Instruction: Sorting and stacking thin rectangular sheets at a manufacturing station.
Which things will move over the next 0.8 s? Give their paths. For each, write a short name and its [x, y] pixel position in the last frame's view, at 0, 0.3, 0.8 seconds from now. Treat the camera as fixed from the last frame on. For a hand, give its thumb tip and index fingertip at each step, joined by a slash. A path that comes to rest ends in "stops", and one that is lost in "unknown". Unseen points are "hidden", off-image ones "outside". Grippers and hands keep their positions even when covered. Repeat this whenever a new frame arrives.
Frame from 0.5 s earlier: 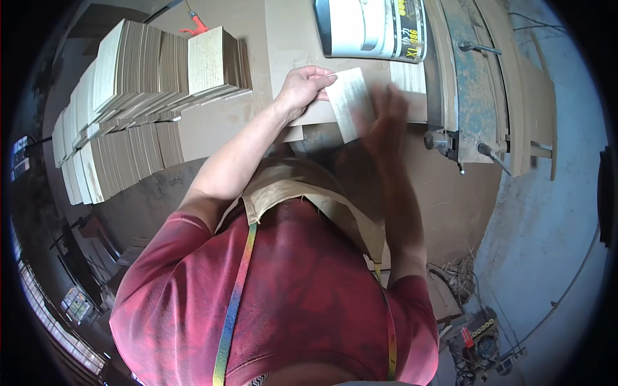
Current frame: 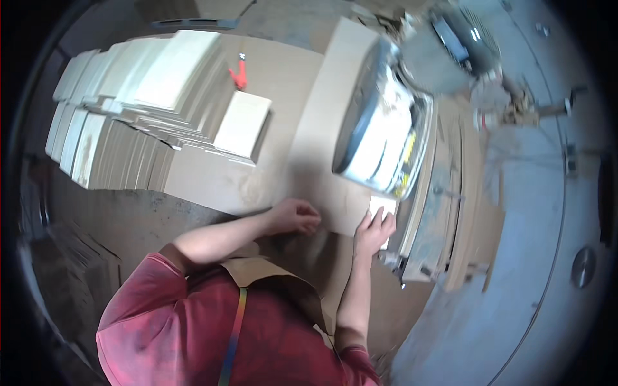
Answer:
thin pale wooden sheet: [381, 214] [396, 220] [397, 199]
left hand: [318, 222]/[318, 221] [302, 230]/[305, 230] [247, 210]/[251, 211]
right hand: [369, 213]/[382, 207] [382, 226]/[393, 218] [386, 213]/[397, 205]

